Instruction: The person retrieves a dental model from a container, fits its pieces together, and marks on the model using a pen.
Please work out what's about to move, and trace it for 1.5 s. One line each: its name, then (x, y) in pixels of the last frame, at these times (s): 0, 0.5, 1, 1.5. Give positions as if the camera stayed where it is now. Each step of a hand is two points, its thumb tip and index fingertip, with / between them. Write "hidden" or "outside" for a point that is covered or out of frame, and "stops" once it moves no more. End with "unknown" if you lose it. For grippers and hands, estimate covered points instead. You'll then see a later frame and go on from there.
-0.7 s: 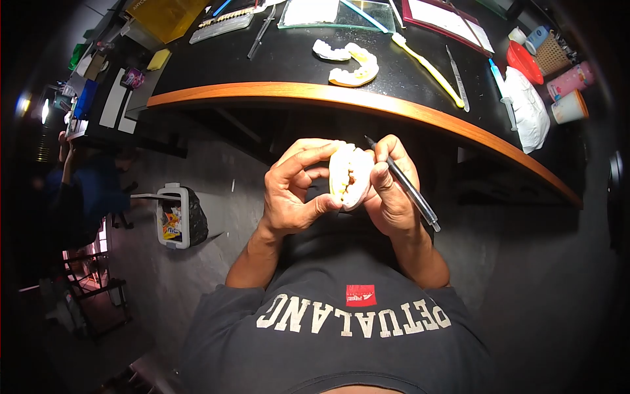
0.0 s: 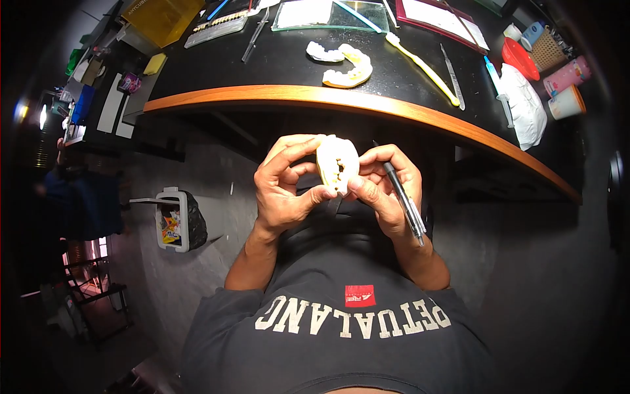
left hand: (337, 196)/(321, 138) (342, 203)/(323, 144) (341, 201)/(323, 141) (339, 208)/(322, 145)

